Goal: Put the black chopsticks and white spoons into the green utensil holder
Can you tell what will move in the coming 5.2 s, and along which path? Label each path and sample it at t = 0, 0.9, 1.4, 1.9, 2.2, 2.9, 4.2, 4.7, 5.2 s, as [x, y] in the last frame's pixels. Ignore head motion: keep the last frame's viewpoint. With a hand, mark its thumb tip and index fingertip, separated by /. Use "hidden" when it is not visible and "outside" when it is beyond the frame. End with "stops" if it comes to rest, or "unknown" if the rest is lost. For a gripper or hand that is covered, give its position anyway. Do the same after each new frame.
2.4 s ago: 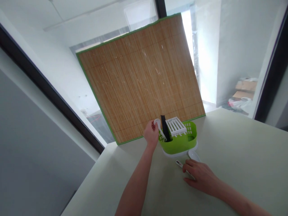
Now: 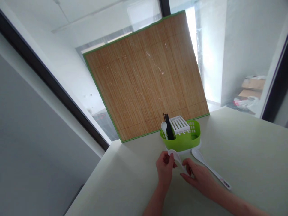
white plastic spoon: [178, 161] [164, 130] [159, 124] [165, 130] [165, 131] [165, 131] hidden hidden hidden
white plastic spoon: [205, 163] [201, 158] [200, 156] [204, 165] [201, 165] [193, 164] [168, 138] [165, 130] [166, 131]
left hand: [172, 154]/[173, 158] [159, 126]/[158, 127] [153, 120]/[153, 121] [162, 126]/[161, 129] [161, 128]/[160, 130] [184, 159]/[182, 164] [164, 136]/[164, 139] [161, 127]/[161, 131] [163, 131]/[162, 134]
right hand: [184, 173]/[184, 168] [190, 162]/[186, 159] [199, 154]/[200, 155] [200, 157]/[200, 155] unknown

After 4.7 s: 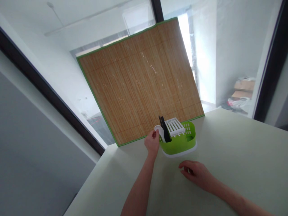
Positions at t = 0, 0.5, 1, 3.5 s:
green utensil holder: [177, 140] [177, 140] [177, 140] [218, 117]
bunch of black chopsticks: [165, 129] [165, 129] [165, 129] [206, 105]
white plastic spoon: [161, 133] [162, 134] [161, 134] [203, 111]
left hand: [157, 130]/[158, 133] [159, 133]/[158, 137] [181, 173]/[179, 179] [183, 177]/[181, 181]
right hand: [184, 171]/[180, 169] [185, 173]/[181, 173] [188, 161]/[184, 154] [229, 101]/[231, 104]

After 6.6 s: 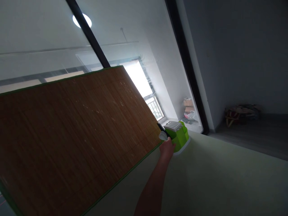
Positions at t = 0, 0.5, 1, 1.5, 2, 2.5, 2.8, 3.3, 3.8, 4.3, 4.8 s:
green utensil holder: [177, 138] [171, 158] [153, 196] stops
bunch of black chopsticks: [164, 130] [156, 147] [133, 183] stops
white plastic spoon: [163, 137] [152, 154] [119, 204] [112, 210] [121, 201] [117, 209] outside hidden hidden hidden hidden
white plastic spoon: [163, 137] [151, 154] [120, 203] [115, 207] [122, 198] [119, 205] outside outside hidden hidden hidden
white plastic spoon: [163, 137] [151, 154] [120, 203] [115, 207] [123, 198] [119, 205] outside outside outside outside hidden
left hand: [174, 144]/[170, 142] [161, 163]/[158, 163] [137, 215]/[135, 214] [120, 198]/[114, 192] [133, 186]/[131, 184] [132, 190]/[129, 195] [98, 194]/[99, 197] outside outside outside [130, 185]/[126, 177]

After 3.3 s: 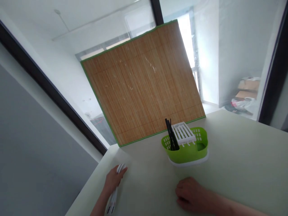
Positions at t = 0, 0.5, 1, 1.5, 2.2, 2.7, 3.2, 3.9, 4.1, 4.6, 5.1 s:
bunch of black chopsticks: [171, 134] [171, 134] [171, 134] [171, 134] [171, 135] [165, 133] [118, 153] [80, 215] [86, 209] [86, 213] outside
white plastic spoon: [113, 188] [103, 199] [102, 203] [93, 210] stops
white plastic spoon: [115, 188] [105, 198] [105, 201] [99, 207] stops
white plastic spoon: [117, 188] [106, 198] [108, 198] [105, 203] stops
left hand: [127, 166]/[123, 173] [112, 184]/[107, 188] [113, 177]/[103, 176] [168, 135]/[164, 130] [171, 130]/[172, 129] [163, 127]/[168, 132] [119, 142]/[122, 144] [90, 198]/[91, 200] [90, 201]/[88, 200] [89, 196]/[84, 198] [170, 158]/[168, 150]

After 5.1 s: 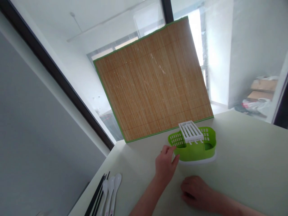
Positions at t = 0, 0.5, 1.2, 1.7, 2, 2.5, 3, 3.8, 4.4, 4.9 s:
green utensil holder: [193, 145] [194, 145] [127, 146] [118, 149] stops
white plastic spoon: [104, 194] [104, 194] [104, 194] [104, 194] [104, 194] [104, 194] [104, 194] [103, 201] [160, 174] [197, 174]
white plastic spoon: [110, 193] [110, 193] [110, 193] [110, 193] [110, 193] [110, 193] [110, 193] [109, 196] [166, 170] [177, 174]
white plastic spoon: [115, 190] [115, 190] [115, 190] [115, 190] [115, 190] [115, 190] [115, 190] [114, 193] [169, 170] [182, 176]
left hand: [176, 155]/[175, 147] [186, 151]/[183, 149] [120, 148]/[118, 148] [109, 154]/[107, 153] [117, 159]/[114, 154] [166, 182]/[167, 176] [141, 185]/[139, 172] [104, 212]/[108, 200] [162, 189]/[165, 173] [202, 189]/[201, 176]
right hand: [186, 195]/[187, 197] [186, 196]/[187, 199] [186, 196]/[190, 199] [185, 196]/[190, 199] [184, 196]/[190, 199] [185, 195]/[191, 198] [185, 195]/[191, 199] [185, 195]/[191, 199] [188, 173]/[184, 165] [196, 162]/[192, 160]

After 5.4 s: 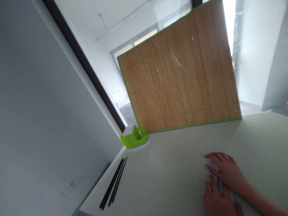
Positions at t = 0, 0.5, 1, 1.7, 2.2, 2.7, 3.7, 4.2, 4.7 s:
green utensil holder: [135, 138] [135, 138] [135, 138] [135, 138] [135, 138] [135, 138] [135, 138] [136, 139] [164, 133]
bunch of black chopsticks: [114, 182] [114, 182] [115, 180] [118, 178] [174, 173] [204, 179] [206, 186] stops
white plastic spoon: [215, 179] [212, 184] [215, 178] stops
white plastic spoon: [202, 176] [217, 184] [222, 174] stops
white plastic spoon: [212, 183] [231, 195] [233, 179] stops
left hand: [241, 209]/[223, 182] [163, 175]/[158, 165] [119, 184]/[112, 182] [116, 184]/[119, 183] [168, 189]/[170, 171] [199, 194]/[197, 177] [130, 145]/[123, 140] [131, 143]/[128, 141] [159, 138]/[153, 136]
right hand: [208, 165]/[205, 158] [210, 169]/[204, 164] [202, 184]/[208, 187] [202, 184]/[210, 191] [204, 182]/[207, 186] [206, 179]/[198, 174] [205, 182]/[200, 182] [205, 182]/[204, 185] [205, 182]/[205, 185]

